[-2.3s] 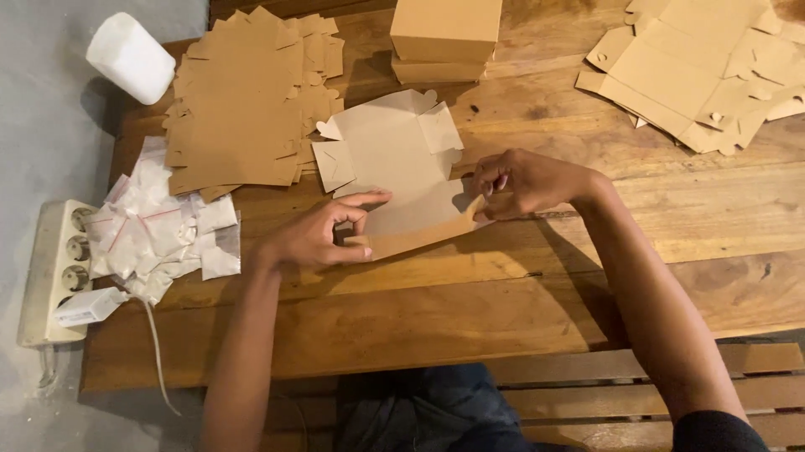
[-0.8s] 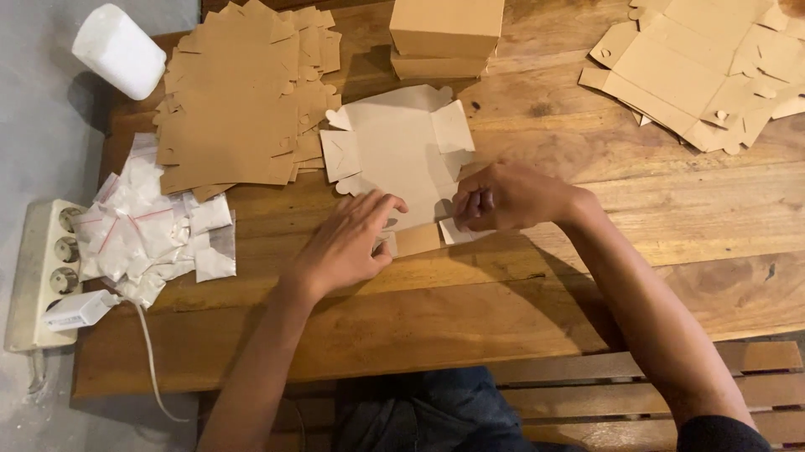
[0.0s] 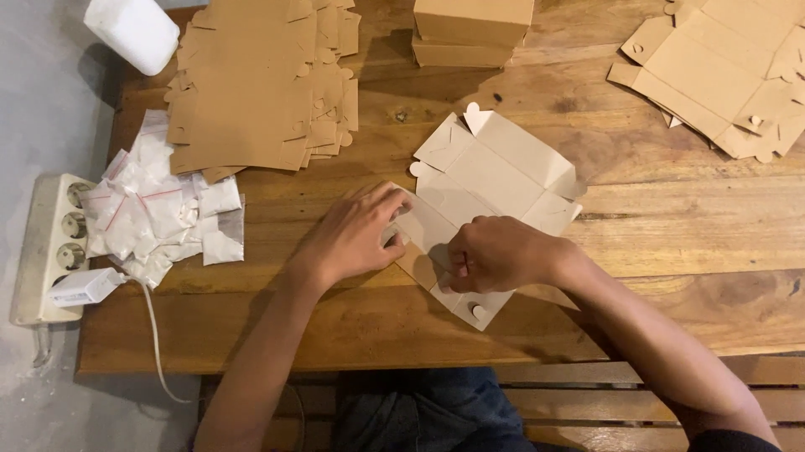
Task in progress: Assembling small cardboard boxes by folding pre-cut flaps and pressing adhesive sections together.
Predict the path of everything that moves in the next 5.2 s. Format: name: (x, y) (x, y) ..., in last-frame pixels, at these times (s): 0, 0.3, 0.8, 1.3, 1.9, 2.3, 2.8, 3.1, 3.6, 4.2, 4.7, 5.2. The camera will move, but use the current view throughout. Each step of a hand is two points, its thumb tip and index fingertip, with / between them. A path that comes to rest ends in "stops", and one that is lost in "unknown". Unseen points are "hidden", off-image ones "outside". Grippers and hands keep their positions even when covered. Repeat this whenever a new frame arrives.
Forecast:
flat die-cut cardboard box blank: (481, 216) (482, 214) (506, 206) (514, 203) stops
left hand: (395, 243)/(400, 216) (392, 237)/(387, 217) (430, 236)/(423, 192) (445, 247)/(434, 185) (443, 248)/(430, 194) (441, 250)/(434, 188) (440, 249)/(439, 196) stops
right hand: (458, 286)/(466, 280) (437, 290)/(413, 233) (428, 255)/(431, 181) (462, 259)/(456, 147) (425, 275)/(430, 149) (438, 274)/(439, 147) (449, 269)/(458, 140) (419, 273)/(432, 152) (449, 262)/(463, 134) (423, 275)/(436, 153) (450, 271)/(462, 139) (455, 271)/(452, 135)

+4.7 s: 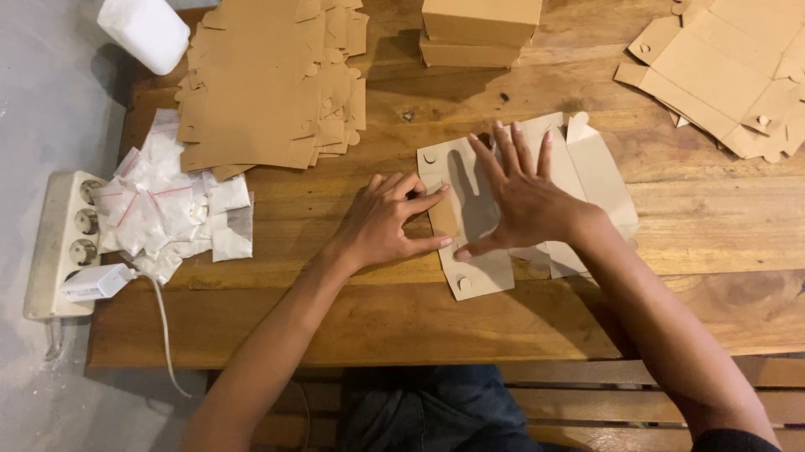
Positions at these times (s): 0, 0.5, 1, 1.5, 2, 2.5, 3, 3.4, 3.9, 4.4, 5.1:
flat die-cut cardboard box blank: (525, 206) (526, 203) (527, 201) (524, 204) (525, 203) (528, 203) (545, 227) (553, 236) (553, 236) (501, 264) (428, 294)
left hand: (445, 245)/(442, 197) (447, 246)/(441, 197) (445, 244)/(435, 201) (446, 240)/(440, 200) (446, 237)/(438, 201) (449, 238)/(437, 191) (458, 257)/(453, 213) (462, 264)/(460, 220) (464, 265)/(459, 221) (455, 240)/(446, 192) (458, 251)/(462, 219)
right hand: (456, 267)/(469, 137) (460, 267)/(459, 133) (431, 264)/(433, 155) (459, 257)/(471, 126) (439, 264)/(452, 139) (451, 266)/(456, 150) (461, 195)/(470, 129) (460, 197)/(478, 128) (446, 192)/(472, 124) (503, 194)/(492, 180) (491, 216)/(486, 124)

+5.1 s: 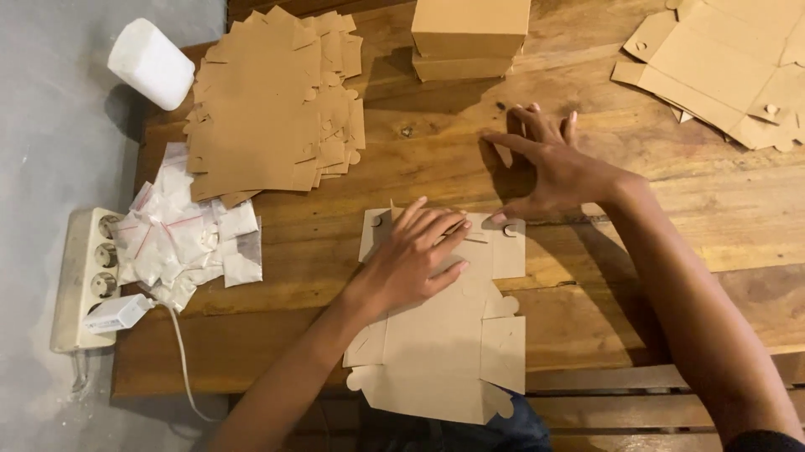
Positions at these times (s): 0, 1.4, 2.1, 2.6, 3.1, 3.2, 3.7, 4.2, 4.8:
left hand: (464, 266)/(467, 234) (467, 260)/(464, 236) (465, 262)/(466, 236) outside/(640, 434) outside/(762, 392) (463, 255)/(468, 214) (422, 279)/(420, 235) (396, 244)/(384, 188) (380, 165)/(362, 98)
right hand: (496, 230)/(484, 139) (486, 231)/(474, 140) (484, 241)/(471, 142) (499, 230)/(452, 189) (494, 239)/(454, 188) (498, 240)/(455, 189) (491, 241)/(452, 185) (489, 247)/(451, 184) (488, 236)/(451, 186)

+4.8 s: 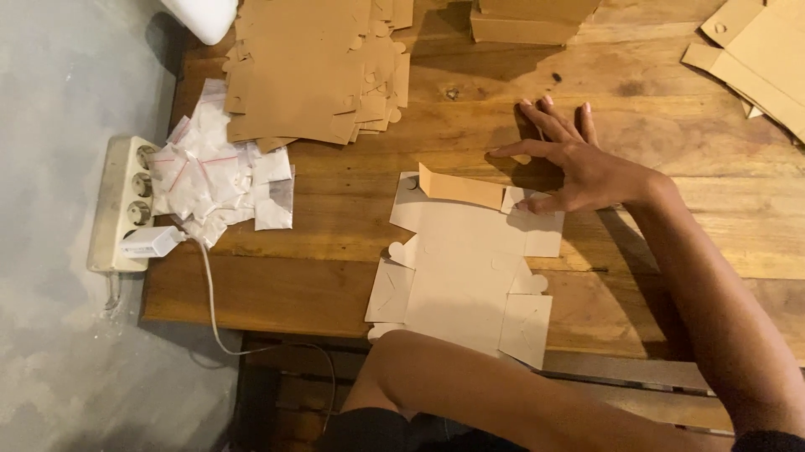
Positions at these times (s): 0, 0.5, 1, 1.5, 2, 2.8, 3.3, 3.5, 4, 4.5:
right hand: (521, 213)/(490, 156) (518, 220)/(488, 157) (523, 211)/(487, 158) (528, 193)/(501, 155) (530, 201)/(501, 151) (521, 215)/(497, 150) (523, 198)/(499, 162) (515, 193)/(503, 178) (510, 191)/(500, 176) (512, 191)/(500, 163)

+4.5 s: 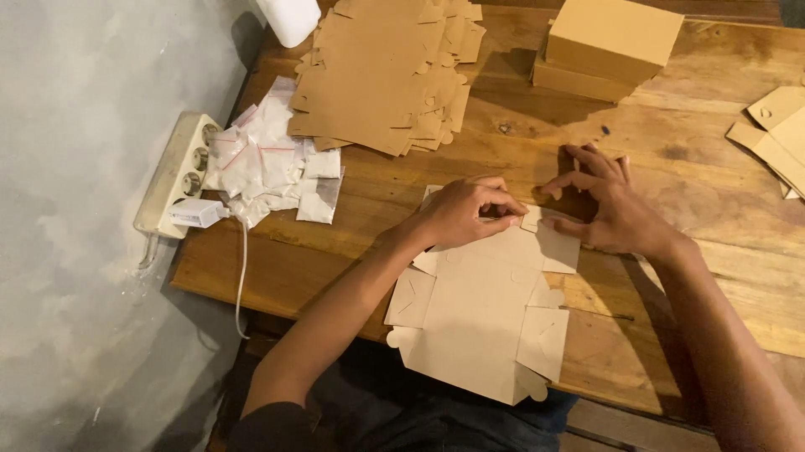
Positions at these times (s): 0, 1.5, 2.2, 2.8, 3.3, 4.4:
left hand: (516, 222)/(522, 217) (516, 222)/(523, 216) (515, 221)/(521, 215) (517, 213)/(524, 203) (450, 222)/(454, 184) (458, 176)/(454, 155)
right hand: (550, 226)/(542, 198) (545, 224)/(547, 184) (544, 222)/(544, 182) (547, 229)/(539, 198) (547, 231)/(530, 202) (555, 224)/(566, 196)

